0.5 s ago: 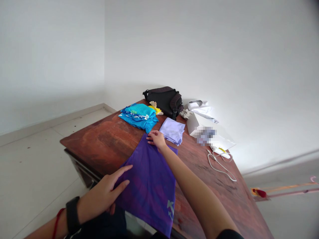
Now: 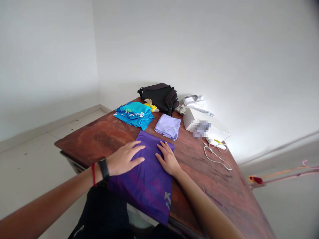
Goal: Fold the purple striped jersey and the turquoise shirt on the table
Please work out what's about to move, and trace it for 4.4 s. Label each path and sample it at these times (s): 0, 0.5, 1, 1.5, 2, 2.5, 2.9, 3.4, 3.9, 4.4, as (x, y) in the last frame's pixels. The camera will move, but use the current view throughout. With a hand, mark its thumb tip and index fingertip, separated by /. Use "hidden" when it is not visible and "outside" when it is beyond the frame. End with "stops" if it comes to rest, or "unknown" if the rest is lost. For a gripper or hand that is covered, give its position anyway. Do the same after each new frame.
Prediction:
purple striped jersey: (146, 175) (147, 172) (146, 169) (162, 175) (176, 178) (181, 179) (177, 179) (176, 180) (179, 176) (183, 179)
left hand: (143, 157)/(145, 147) (153, 146)/(153, 140) (149, 134)/(148, 132) (163, 138)/(160, 137) (171, 140)/(171, 135) (180, 154)/(183, 149) (176, 162)/(181, 154) (172, 162)/(174, 144) (173, 214)/(195, 186) (156, 210)/(180, 194)
right hand: (157, 154)/(157, 146) (177, 154)/(176, 151) (170, 150)/(171, 145) (186, 158)/(184, 158) (201, 158)/(200, 156) (201, 156)/(198, 154) (187, 166)/(187, 154) (188, 170)/(189, 155) (193, 185)/(190, 157) (192, 165)/(192, 153)

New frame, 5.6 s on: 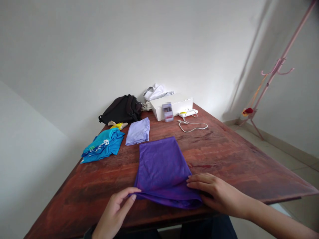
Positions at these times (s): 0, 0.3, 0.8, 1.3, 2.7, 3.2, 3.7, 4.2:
purple striped jersey: (163, 173) (162, 172) (157, 158) (158, 155) (161, 155) (157, 150) (159, 154) (158, 155)
left hand: (135, 195)/(141, 191) (133, 193)/(140, 190) (134, 152)/(136, 149) (139, 145)/(141, 144) (154, 155)/(151, 147) (155, 160)/(155, 147) (154, 163)/(152, 149) (153, 163)/(151, 149)
right hand: (202, 196)/(185, 187) (196, 189)/(185, 186) (176, 145)/(178, 148) (173, 139)/(175, 142) (164, 150)/(163, 141) (158, 162)/(151, 153) (164, 153)/(161, 145) (163, 152)/(160, 144)

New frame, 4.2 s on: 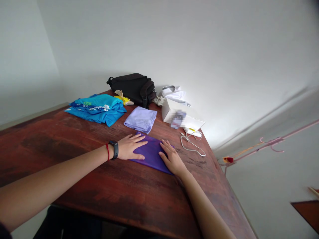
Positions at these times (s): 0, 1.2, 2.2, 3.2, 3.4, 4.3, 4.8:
left hand: (144, 158)/(147, 142) (144, 158)/(148, 144) (146, 156)/(147, 152) (146, 174)/(156, 156) (150, 184)/(159, 162) (152, 157)/(156, 145) (147, 152)/(151, 144)
right hand: (159, 153)/(158, 143) (155, 158)/(153, 146) (154, 157)/(153, 147) (156, 155)/(155, 144) (162, 150)/(163, 141) (153, 158)/(153, 145) (159, 154)/(158, 143)

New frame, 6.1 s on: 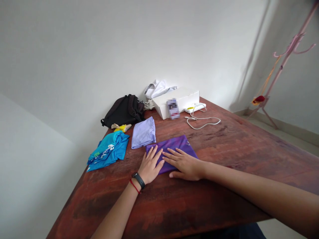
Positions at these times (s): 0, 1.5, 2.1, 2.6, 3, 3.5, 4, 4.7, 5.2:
purple striped jersey: (169, 151) (169, 155) (169, 155) (170, 156) (169, 156) (170, 156) (169, 163) (170, 173) (167, 162)
left hand: (163, 161)/(162, 150) (154, 154)/(154, 146) (140, 148)/(143, 147) (147, 152)/(148, 151) (150, 154)/(145, 143) (153, 156)/(154, 148) (158, 166)/(163, 148) (156, 170)/(155, 146) (147, 155)/(151, 152)
right hand: (170, 178)/(162, 158) (181, 144)/(177, 136) (183, 140)/(184, 135) (183, 141)/(184, 136) (183, 141)/(183, 135) (183, 141)/(182, 135) (174, 153)/(169, 139) (165, 157)/(167, 159) (160, 138)/(159, 140)

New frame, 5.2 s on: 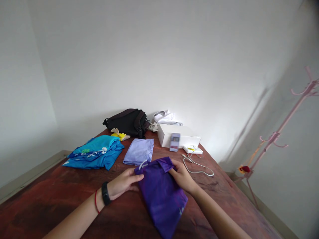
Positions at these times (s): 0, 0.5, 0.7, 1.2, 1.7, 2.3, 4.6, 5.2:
purple striped jersey: (161, 194) (144, 175) (143, 150) (143, 150) (141, 149) stops
turquoise shirt: (96, 147) (96, 147) (96, 147) (96, 147) (96, 147) (96, 147) hidden (126, 129)
left hand: (144, 177)/(147, 175) (136, 145)/(138, 143) (137, 129)/(138, 130) (140, 145)/(138, 138) (138, 145)/(137, 137) (149, 153)/(148, 146) unknown
right hand: (164, 165)/(161, 166) (161, 148)/(159, 151) (155, 132)/(155, 136) (152, 138)/(152, 140) (152, 139)/(151, 140) (144, 144)/(143, 141) (150, 202)/(144, 188) (152, 202)/(147, 188)

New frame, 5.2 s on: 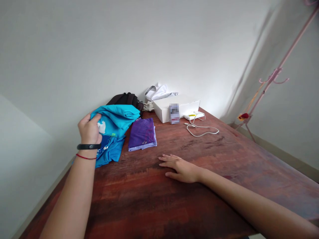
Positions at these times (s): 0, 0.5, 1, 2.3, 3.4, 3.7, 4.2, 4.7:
turquoise shirt: (116, 119) (185, 149) (180, 152) (150, 149) (160, 167) (160, 168) (161, 161) (162, 159)
left hand: (102, 114)/(101, 111) (172, 147)/(177, 140) (180, 157)/(183, 147) (140, 123)/(147, 124) (162, 154)/(162, 160) (165, 153)/(161, 160) (154, 139)/(157, 149) (138, 127)/(135, 131)

